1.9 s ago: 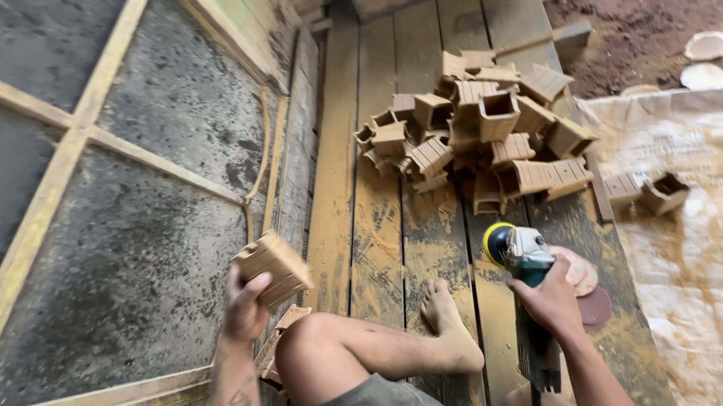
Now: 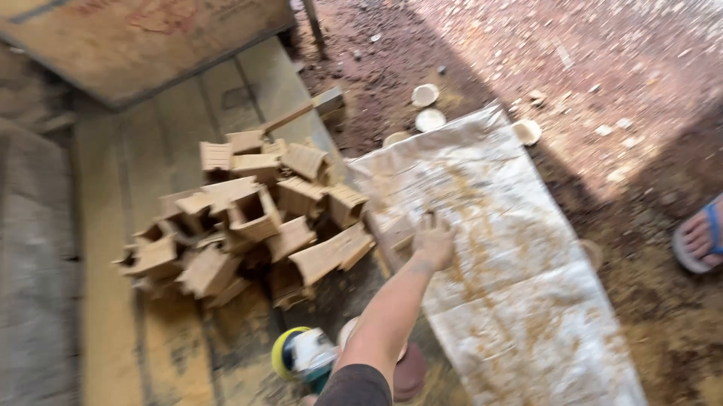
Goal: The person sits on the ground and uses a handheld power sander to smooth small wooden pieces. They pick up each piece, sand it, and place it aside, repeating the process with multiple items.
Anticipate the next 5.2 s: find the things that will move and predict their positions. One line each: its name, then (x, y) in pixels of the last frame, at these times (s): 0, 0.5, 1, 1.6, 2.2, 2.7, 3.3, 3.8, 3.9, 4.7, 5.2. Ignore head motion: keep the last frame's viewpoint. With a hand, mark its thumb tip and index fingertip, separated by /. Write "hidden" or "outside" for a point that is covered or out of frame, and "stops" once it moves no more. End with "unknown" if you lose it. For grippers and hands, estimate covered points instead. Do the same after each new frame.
handheld power sander: hidden hidden (315, 375) (360, 362) (319, 378) (300, 399) (307, 386) (274, 401) (267, 403) outside outside
small grooved wooden holder: (398, 232) (398, 232) (401, 268) (214, 315) outside outside outside outside outside stops
small grooved wooden holder: (430, 224) (425, 223) (435, 259) (255, 331) stops
left hand: (449, 257)/(454, 228) (413, 233)/(412, 224) (409, 279)/(411, 257) (220, 316)/(223, 326) (244, 403)/outside outside (250, 399)/(251, 395) outside outside outside outside

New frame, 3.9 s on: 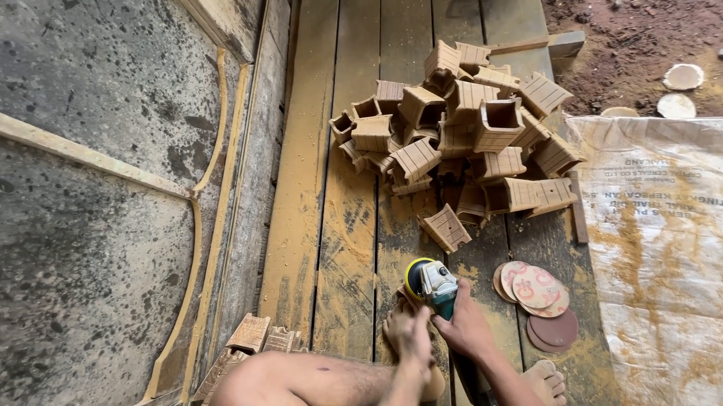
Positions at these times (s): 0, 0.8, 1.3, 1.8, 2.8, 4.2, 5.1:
handheld power sander: (441, 291) (425, 299) (437, 310) (437, 311) (437, 311) (483, 291) (452, 293)
small grooved wooden holder: (409, 298) (409, 298) (409, 298) (409, 298) (409, 298) (434, 296) (426, 299)
left hand: (419, 305)/(417, 314) (457, 282)/(445, 307) (466, 304)/(453, 331) (467, 307)/(452, 328) (452, 313)/(453, 315) (424, 294)/(427, 283) (461, 293)/(445, 307)
right hand: (434, 316)/(457, 281) (427, 311)/(447, 286) (436, 325)/(459, 300) (437, 325)/(457, 303) (427, 336)/(455, 303) (470, 319)/(502, 290) (439, 310)/(477, 283)

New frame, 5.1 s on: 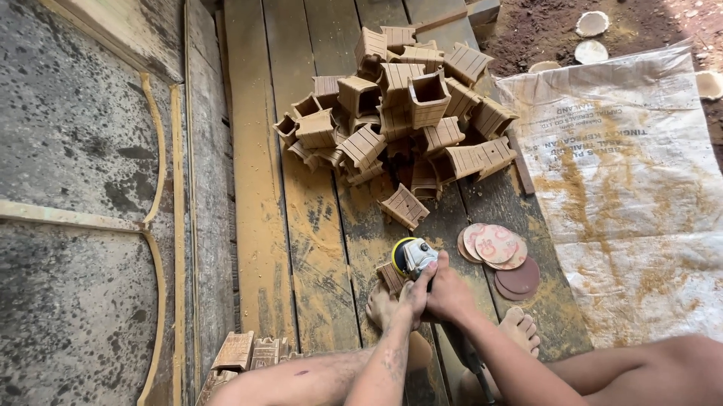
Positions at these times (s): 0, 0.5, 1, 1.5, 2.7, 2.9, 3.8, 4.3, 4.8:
handheld power sander: (421, 265) (420, 272) (418, 284) (415, 290) (412, 283) (439, 259) (423, 269) (428, 264) (421, 275)
left hand: (428, 263)/(420, 279) (431, 275)/(426, 281) (431, 287)/(424, 288) (428, 291)/(422, 289) (426, 285)/(397, 276) (424, 283)/(417, 287) (397, 275)/(398, 279) (449, 259)/(433, 280) (443, 266)/(424, 285)
right hand: (411, 283)/(442, 250) (410, 299)/(439, 261) (410, 307)/(434, 280) (406, 312)/(431, 277) (401, 305)/(432, 267) (438, 285)/(457, 248) (418, 297)/(439, 261) (422, 287)/(447, 257) (417, 300)/(440, 270)

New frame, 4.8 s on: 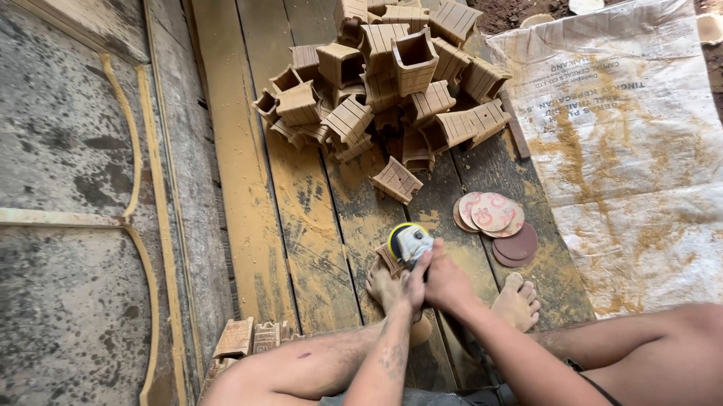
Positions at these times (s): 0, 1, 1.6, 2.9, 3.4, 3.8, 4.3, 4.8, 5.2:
handheld power sander: (418, 251) (418, 265) (404, 243) (402, 245) (412, 250) (420, 249) (427, 257) (438, 246) (409, 248)
left hand: (440, 241)/(422, 261) (440, 251)/(429, 272) (418, 239)/(410, 258) (403, 245)/(402, 253) (418, 218)/(404, 248) (442, 245)/(427, 269) (451, 250)/(440, 274) (461, 241)/(444, 259) (426, 240)/(418, 263)
right hand: (415, 277)/(438, 245) (416, 291)/(436, 251) (400, 275)/(421, 232) (402, 276)/(422, 234) (408, 260)/(431, 230) (416, 270)/(438, 241) (423, 284)/(444, 246) (433, 269)/(455, 234) (409, 272)/(428, 234)

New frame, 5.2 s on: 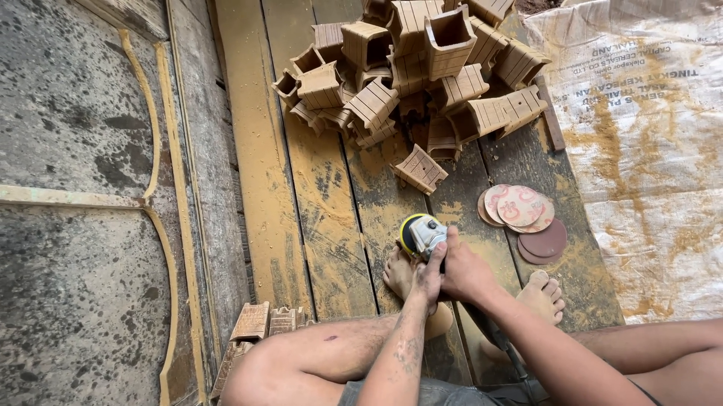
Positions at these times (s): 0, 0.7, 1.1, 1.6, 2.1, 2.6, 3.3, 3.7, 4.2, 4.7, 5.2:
handheld power sander: (430, 241) (428, 237) (504, 228) (539, 205) (526, 221) (528, 228) (519, 225) (515, 220) (502, 205) (464, 225) (411, 241)
small grooved wooden holder: (407, 247) (424, 240) (430, 238) (413, 293) outside outside hidden hidden hidden hidden hidden
small grooved wooden holder: (420, 170) (420, 170) (420, 170) (420, 170) (420, 170) (420, 170) (420, 170) (417, 172) (425, 218) (419, 255) (397, 256)
left hand: (449, 234)/(437, 256) (444, 236)/(432, 250) (426, 259)/(418, 220) (383, 284)/(380, 251) outside outside (204, 340)/(167, 295) (396, 179)/(410, 153) (430, 244)/(409, 209) (412, 278)/(412, 238) (404, 245)/(403, 251)
right hand: (430, 267)/(451, 227) (427, 263)/(448, 222) (490, 251)/(530, 219) (511, 226)/(561, 200) (500, 238)/(550, 207) (505, 244)/(553, 214) (497, 247)/(541, 217) (495, 241)/(540, 207) (486, 229)/(524, 203) (448, 249)/(485, 214) (412, 271)/(428, 230)

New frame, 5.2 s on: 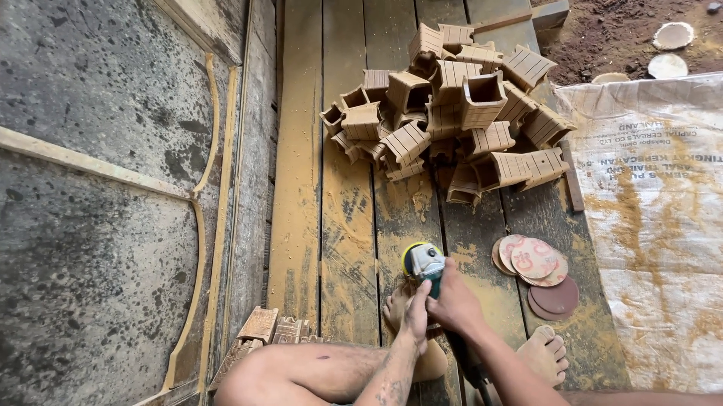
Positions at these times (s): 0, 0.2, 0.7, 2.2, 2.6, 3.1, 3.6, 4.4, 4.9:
handheld power sander: (429, 270) (431, 275) (424, 277) (464, 284) (461, 280) (446, 284) (437, 275) (484, 265) (421, 281)
small grooved wooden holder: (407, 282) (407, 282) (407, 282) (407, 282) (407, 282) (407, 282) (407, 282) (428, 282) (426, 268)
left hand: (423, 271)/(420, 280) (436, 266)/(427, 277) (454, 266)/(449, 291) (483, 286)/(469, 304) (485, 283)/(473, 301) (470, 273)/(456, 293) (434, 269)/(436, 281) (421, 279)/(423, 267) (434, 274)/(441, 288)
right hand: (427, 296)/(448, 261) (425, 300)/(449, 263) (422, 305)/(444, 267) (453, 309)/(478, 282) (452, 310)/(480, 278) (442, 307)/(466, 279) (435, 302)/(457, 264) (469, 286)/(505, 257) (418, 305)/(440, 264)

